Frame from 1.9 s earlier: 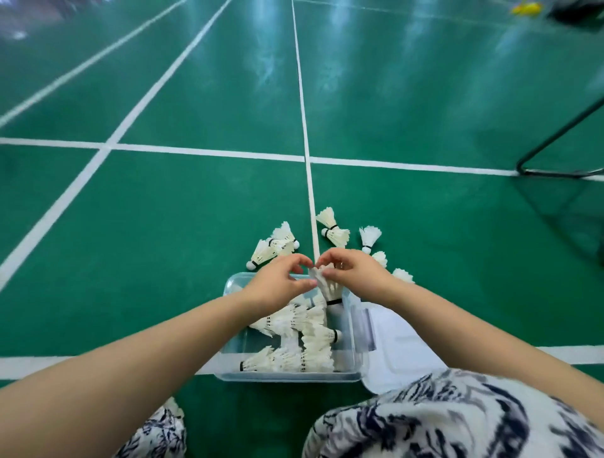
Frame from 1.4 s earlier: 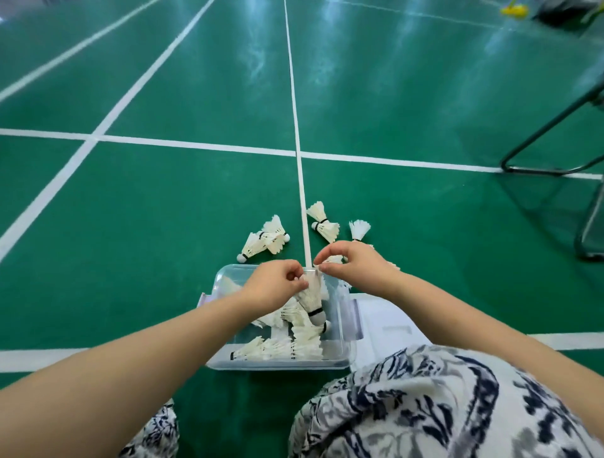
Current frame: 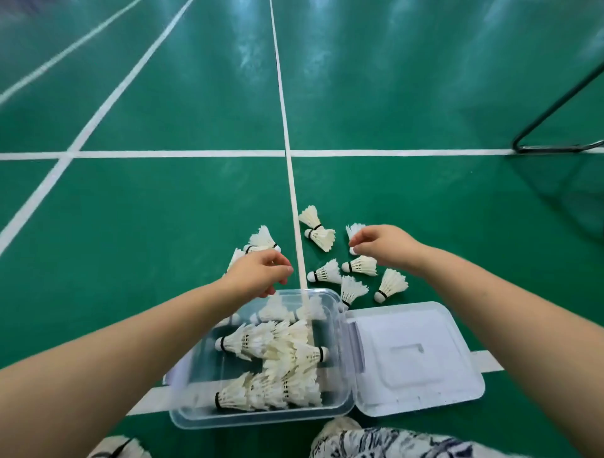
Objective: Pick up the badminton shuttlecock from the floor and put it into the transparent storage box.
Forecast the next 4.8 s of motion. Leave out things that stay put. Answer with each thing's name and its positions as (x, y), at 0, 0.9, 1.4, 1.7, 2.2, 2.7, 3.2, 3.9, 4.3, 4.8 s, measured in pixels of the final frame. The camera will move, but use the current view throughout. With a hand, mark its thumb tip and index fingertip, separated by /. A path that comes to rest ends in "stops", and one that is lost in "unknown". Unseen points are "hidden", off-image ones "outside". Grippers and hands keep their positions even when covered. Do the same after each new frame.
white feather shuttlecock: (326, 273) (321, 272) (284, 246) (254, 299) (249, 367) (265, 364) (273, 366) hidden hidden hidden
white feather shuttlecock: (351, 292) (351, 292) (322, 254) (302, 295) (290, 329) (281, 331) (278, 330) (240, 335) (244, 347) (257, 361)
left hand: (291, 267)/(293, 271) (285, 264)/(291, 263) (274, 259)/(261, 237) (266, 293)/(261, 269) (249, 344)/(239, 358) (262, 359)/(263, 362) (272, 358)/(270, 355) (235, 327)/(240, 326) (239, 340)/(236, 345) (258, 366)/(257, 361)
right hand: (355, 247)/(348, 247) (326, 270)/(334, 278) (294, 242)/(307, 246) (263, 289)/(281, 285) (272, 314)/(258, 308) (268, 317)/(259, 303) (266, 307)/(255, 300) (239, 317)/(224, 311) (246, 308)/(234, 300) (257, 309)/(243, 310)

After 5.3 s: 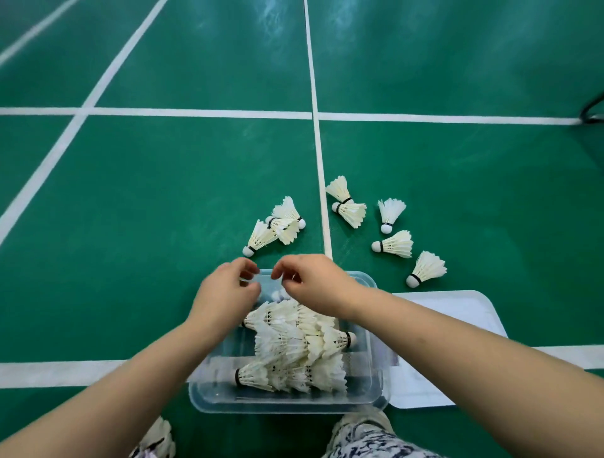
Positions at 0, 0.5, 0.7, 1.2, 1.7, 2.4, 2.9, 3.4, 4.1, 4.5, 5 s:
cream feather shuttlecock: (260, 237) (260, 237) (264, 233) (254, 245) (240, 224) (228, 324) (260, 346) (263, 346) hidden hidden (243, 350)
cream feather shuttlecock: (284, 229) (284, 229) (277, 226) (276, 229) (266, 213) (243, 285) (252, 297) (264, 303) (258, 312) stops
left hand: (255, 278)/(258, 267) (251, 239)/(253, 219) (259, 238)/(262, 219) (246, 229)/(250, 230) (232, 217)/(228, 223) (226, 319)/(219, 337) (252, 334)/(254, 340) (260, 325)/(235, 306) (250, 315)/(262, 291) (246, 308)/(257, 276) (258, 256)/(268, 237)
right hand: (287, 277)/(269, 273) (275, 207)/(268, 205) (272, 230)/(270, 228) (273, 223)/(270, 223) (263, 205)/(263, 213) (244, 273)/(247, 275) (256, 287)/(246, 295) (268, 315)/(258, 301) (268, 311)/(252, 307) (264, 300)/(248, 285) (272, 258)/(264, 260)

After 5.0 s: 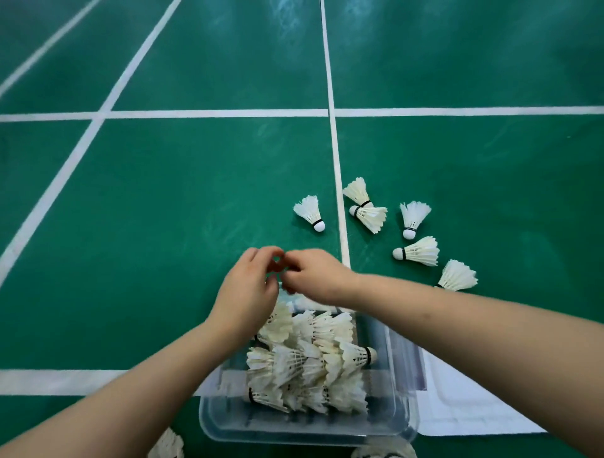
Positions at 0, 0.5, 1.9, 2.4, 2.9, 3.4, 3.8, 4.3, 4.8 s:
bright white feather shuttlecock: (310, 212) (310, 212) (285, 235) (270, 275) (266, 284) (277, 302) (291, 306) (320, 335) (323, 324)
cream feather shuttlecock: (369, 216) (369, 216) (319, 293) (288, 325) (288, 316) (290, 331) (300, 337) hidden hidden
left hand: (270, 271)/(281, 250) (288, 226)/(286, 203) (280, 238)/(286, 226) (262, 274)/(270, 266) (252, 281)/(262, 274) (257, 293)/(267, 288) (277, 292)/(284, 285) (323, 306)/(337, 296) (294, 329)/(296, 308)
right hand: (285, 273)/(276, 274) (365, 230)/(361, 225) (331, 296)/(312, 297) (286, 334)/(276, 330) (283, 339)/(266, 315) (308, 342)/(285, 343) (334, 342)/(319, 356) (330, 322)/(330, 317) (334, 315)/(329, 316)

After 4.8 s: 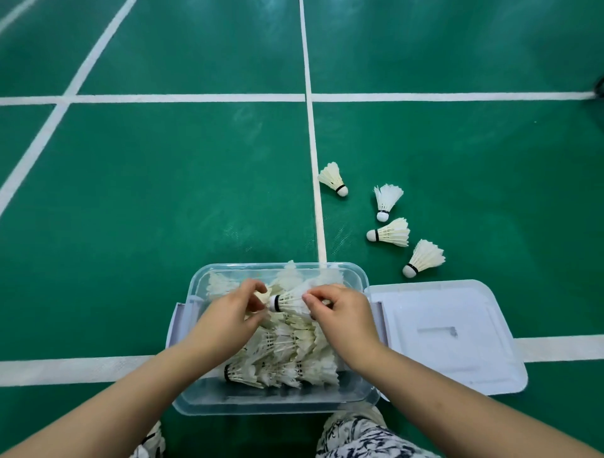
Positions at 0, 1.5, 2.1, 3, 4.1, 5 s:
cream feather shuttlecock: (391, 232) (391, 232) (394, 232) (282, 257) (281, 281) (273, 305)
cream feather shuttlecock: (424, 258) (424, 258) (407, 263) (335, 291) (307, 294) (323, 293)
left hand: (267, 307)/(268, 287) (380, 241)/(380, 215) (391, 252)/(373, 231) (294, 270)/(287, 224) (289, 293)/(284, 236) (245, 307)/(254, 288)
right hand: (305, 292)/(300, 293) (394, 250)/(398, 239) (403, 240)/(404, 237) (319, 263)/(314, 243) (293, 294)/(301, 254) (322, 295)/(320, 295)

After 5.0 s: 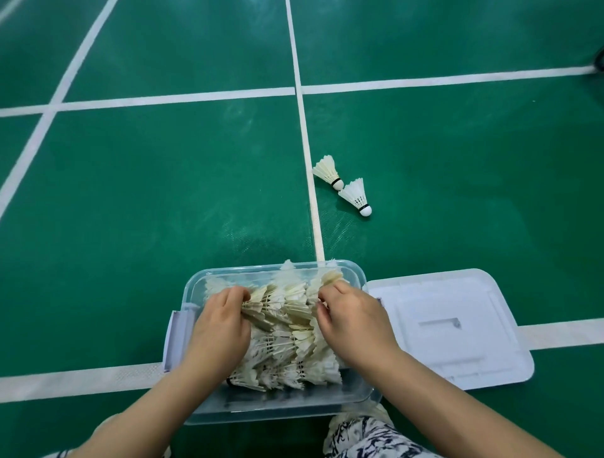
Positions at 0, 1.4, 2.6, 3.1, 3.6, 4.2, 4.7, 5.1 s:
cream feather shuttlecock: (328, 173) (328, 173) (333, 174) (307, 162) (194, 318) (210, 361) (185, 388) (188, 384)
bright white feather shuttlecock: (357, 196) (357, 196) (358, 213) (329, 200) (275, 340) (243, 374) (233, 385) (231, 389)
left hand: (240, 311)/(248, 291) (265, 247)/(270, 226) (322, 172)/(332, 169) (309, 170)/(317, 163) (205, 323)/(233, 301) (223, 341)/(246, 342) (207, 348)/(232, 349) (209, 341)/(230, 347)
right hand: (317, 295)/(315, 294) (333, 220)/(336, 231) (361, 193)/(358, 193) (325, 186)/(328, 187) (264, 339)/(276, 355) (254, 387)/(260, 392) (244, 381)/(247, 387) (239, 394)/(236, 384)

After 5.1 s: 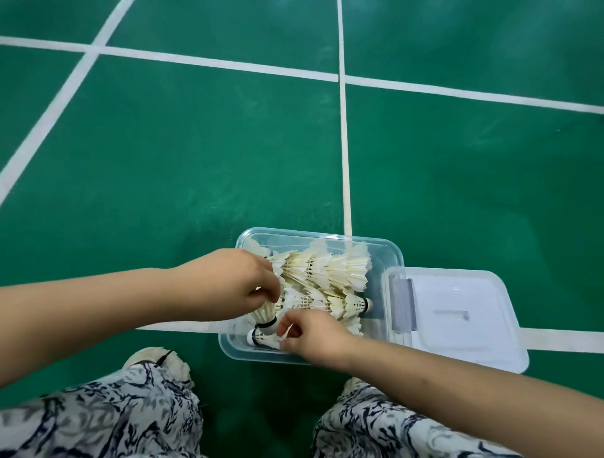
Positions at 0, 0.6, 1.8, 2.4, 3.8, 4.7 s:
cream feather shuttlecock: (265, 314) (285, 304) (239, 325) stops
bright white feather shuttlecock: (267, 338) (279, 335) hidden hidden hidden hidden
white feather shuttlecock: (255, 247) (255, 247) (255, 247) (255, 247) (266, 237) (255, 282)
white feather shuttlecock: (312, 251) (312, 251) (312, 251) (312, 251) (305, 238) (257, 323)
left hand: (269, 287)/(283, 296) (276, 293)/(289, 305) (257, 245)/(281, 225) (256, 250)/(263, 239) (268, 227)/(270, 228) (264, 265)/(265, 265)
right hand: (277, 342)/(273, 334) (289, 298)/(292, 292) (334, 229)/(339, 242) (314, 247)/(320, 255) (311, 223)/(318, 237) (269, 312)/(274, 329)

